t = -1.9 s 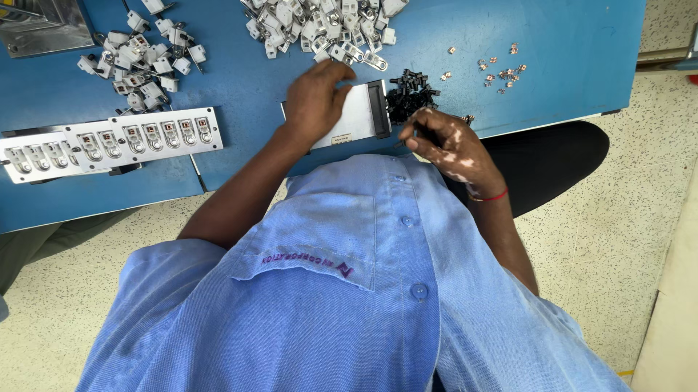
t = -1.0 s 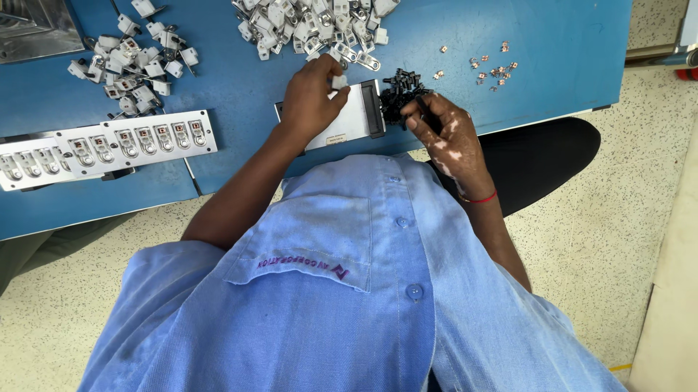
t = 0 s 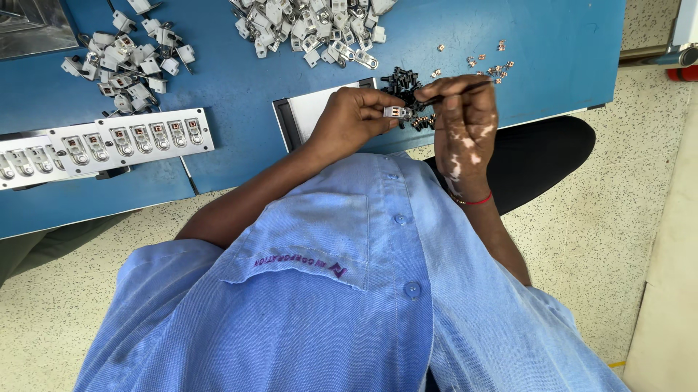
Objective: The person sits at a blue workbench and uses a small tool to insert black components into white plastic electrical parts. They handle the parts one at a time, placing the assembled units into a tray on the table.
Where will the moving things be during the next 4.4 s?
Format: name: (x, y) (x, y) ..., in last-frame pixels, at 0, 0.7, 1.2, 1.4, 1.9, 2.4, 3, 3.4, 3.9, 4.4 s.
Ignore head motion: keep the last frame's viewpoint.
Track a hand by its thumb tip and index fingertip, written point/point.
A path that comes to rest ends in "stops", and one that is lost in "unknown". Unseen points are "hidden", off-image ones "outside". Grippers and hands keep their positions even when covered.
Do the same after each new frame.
black tweezers: (453, 93) (463, 86) (441, 61) (460, 60) (474, 83) (451, 78) (427, 94) (408, 158) (416, 132) (424, 94)
white plastic electrical part: (397, 112) (324, 93) hidden hidden hidden hidden hidden hidden hidden hidden
white plastic electrical part: (365, 60) (365, 60) (365, 60) (365, 60) (365, 60) (365, 60) (365, 60) (365, 60) (361, 59) (390, 99)
small black plunger: hidden hidden hidden hidden hidden (421, 81) (403, 100) stops
left hand: (394, 123)/(401, 104) (328, 101)/(336, 87) (228, 42)/(213, 15) (367, 63)/(373, 52) (400, 73)/(408, 60) (413, 77)/(411, 71) (393, 105)/(395, 99) (348, 58)/(358, 47) (352, 67)/(358, 44) (389, 111)/(396, 93)
right hand: (450, 97)/(447, 92) (465, 90)/(463, 84) (441, 72)/(445, 63) (453, 66)/(454, 65) (457, 89)/(465, 86) (433, 84)/(438, 85) (407, 102)/(413, 97) (389, 172)/(389, 168) (394, 148)/(401, 142) (404, 102)/(413, 98)

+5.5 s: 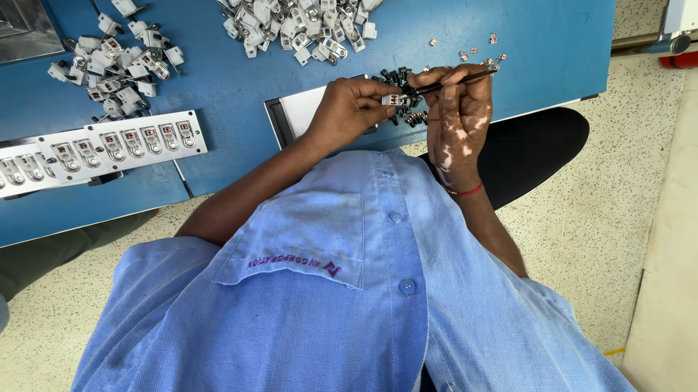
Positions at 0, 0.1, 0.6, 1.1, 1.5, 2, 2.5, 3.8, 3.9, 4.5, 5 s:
black tweezers: (449, 83) (448, 84) (449, 82) (434, 59) (486, 75) (426, 99) (405, 141) (433, 90) (443, 79) (459, 92) (424, 107)
white plastic electrical part: (396, 100) (400, 100) (317, 86) hidden hidden hidden hidden hidden hidden hidden hidden
white plastic electrical part: hidden hidden hidden hidden hidden hidden hidden (392, 99) (392, 100) (395, 103) (380, 106)
left hand: (392, 111)/(400, 92) (394, 111)/(402, 93) (316, 98)/(325, 84) (218, 42)/(217, 27) (417, 86)/(426, 80) (399, 105)/(396, 89) (352, 87)/(339, 71) (390, 110)/(396, 93) (392, 109)/(396, 94) (392, 112)/(398, 98) (385, 112)/(391, 101)
right hand: (447, 86)/(448, 81) (445, 86)/(445, 81) (448, 91)/(440, 81) (430, 73)/(435, 64) (466, 81)/(471, 79) (405, 100)/(413, 97) (382, 150)/(377, 146) (415, 93)/(415, 78) (439, 86)/(428, 83) (477, 87)/(477, 83) (420, 112)/(412, 114)

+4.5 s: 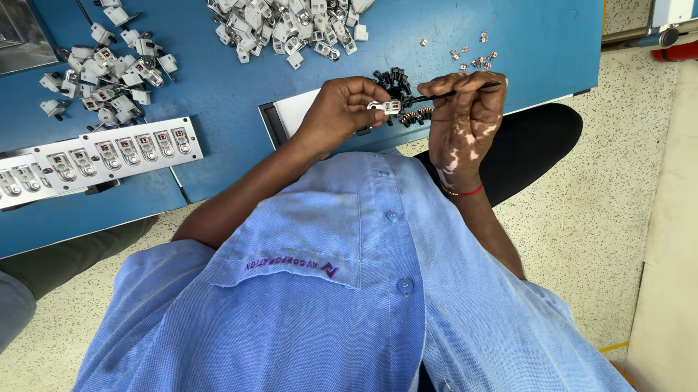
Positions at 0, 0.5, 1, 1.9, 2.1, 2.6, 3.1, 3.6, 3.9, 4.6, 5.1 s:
black tweezers: (447, 95) (413, 110) (387, 100) (428, 31) (427, 38) (467, 65) (458, 69) (436, 77) (425, 89) (394, 143) (409, 101)
white plastic electrical part: (385, 107) (370, 110) (348, 111) (140, 66) (157, 73) stops
small black plunger: hidden hidden hidden hidden hidden hidden hidden (394, 75) (401, 82) (393, 86) (387, 89)
left hand: (384, 115)/(389, 101) (376, 115)/(381, 105) (345, 112)/(348, 102) (156, 67)/(138, 56) (339, 66)/(340, 55) (378, 81)/(389, 69) (377, 85)/(394, 66) (391, 82)/(394, 71) (390, 83)/(392, 82) (314, 54)/(320, 43) (375, 100)/(374, 86)
right hand: (464, 89)/(464, 86) (409, 114)/(401, 117) (384, 108)/(370, 107) (418, 50)/(425, 40) (422, 48)/(426, 42) (450, 68)/(449, 67) (438, 70)/(444, 70) (413, 77)/(423, 69) (398, 87)/(409, 73) (376, 163)/(373, 152) (391, 96)/(390, 85)

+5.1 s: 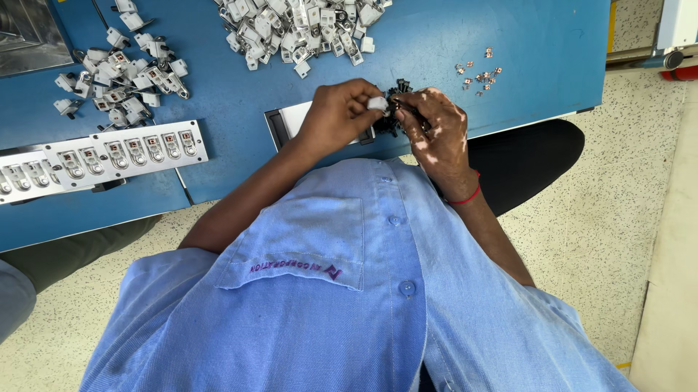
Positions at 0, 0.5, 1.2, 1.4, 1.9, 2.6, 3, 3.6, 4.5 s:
black tweezers: (416, 114) (452, 94) (452, 98) (446, 102) (500, 61) (481, 51) (452, 75) (442, 93) (388, 144)
white plastic electrical part: (377, 103) (395, 104) (400, 102) (398, 101) (237, 58) hidden hidden hidden hidden
left hand: (381, 112)/(381, 99) (391, 112)/(397, 94) (396, 111)/(401, 93) (396, 109)/(403, 90) (233, 72)/(230, 57) (397, 95)/(409, 84) (398, 97)/(410, 83) (379, 132)/(387, 123) (375, 141)/(372, 126)
right hand: (397, 109)/(397, 99) (450, 98)/(451, 92) (447, 100)/(451, 95) (440, 101)/(441, 97) (493, 66)/(485, 58) (473, 62)/(464, 58) (443, 90)/(452, 79) (436, 96)/(440, 99) (366, 155)/(375, 131)

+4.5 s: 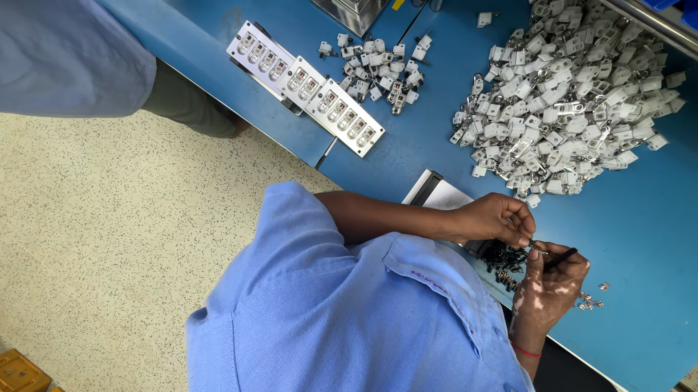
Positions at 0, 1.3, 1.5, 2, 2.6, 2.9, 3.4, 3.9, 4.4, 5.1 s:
black tweezers: (560, 259) (516, 259) (529, 258) (546, 245) (569, 250) (618, 266) (585, 251) (580, 254) (572, 249) (574, 253)
white plastic electrical part: hidden (473, 121) (469, 129) (506, 194) (538, 232) (542, 231) (529, 234) hidden hidden hidden
left hand: (524, 245)/(530, 234) (470, 132)/(476, 113) (468, 136)/(477, 122) (499, 201)/(512, 190) (530, 237)/(542, 231) (532, 236)/(546, 229) (518, 232)/(530, 228) (438, 100)/(446, 83) (537, 230)/(548, 231) (519, 218)/(528, 219)
right hand: (532, 249)/(559, 244) (493, 256)/(497, 251) (507, 250)/(508, 247) (534, 235)/(539, 236) (550, 239)/(565, 232) (616, 267)/(619, 262) (581, 255)/(581, 251) (572, 252)/(580, 249) (559, 248)/(571, 250) (564, 247)/(563, 244)

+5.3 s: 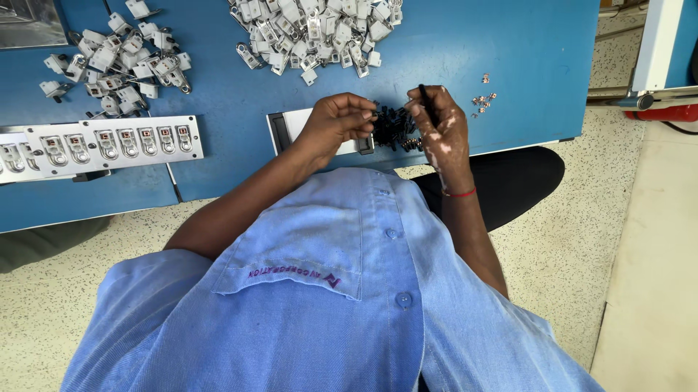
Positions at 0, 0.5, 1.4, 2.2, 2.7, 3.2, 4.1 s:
black tweezers: (429, 106) (395, 124) (397, 130) (418, 113) (416, 118) (502, 97) (556, 138)
white plastic electrical part: hidden hidden (336, 97) (374, 120) (373, 119) (186, 69) hidden
left hand: (367, 115)/(371, 109) (373, 122)/(373, 118) (337, 103)/(333, 91) (371, 128)/(377, 114) (376, 130)/(380, 116) (206, 75)/(195, 55) (285, 198)/(287, 183)
right hand: (410, 104)/(412, 99) (382, 124)/(388, 111) (381, 130)/(384, 125) (408, 108)/(402, 101) (410, 115)/(407, 110) (511, 101)/(511, 93) (574, 137)/(573, 136)

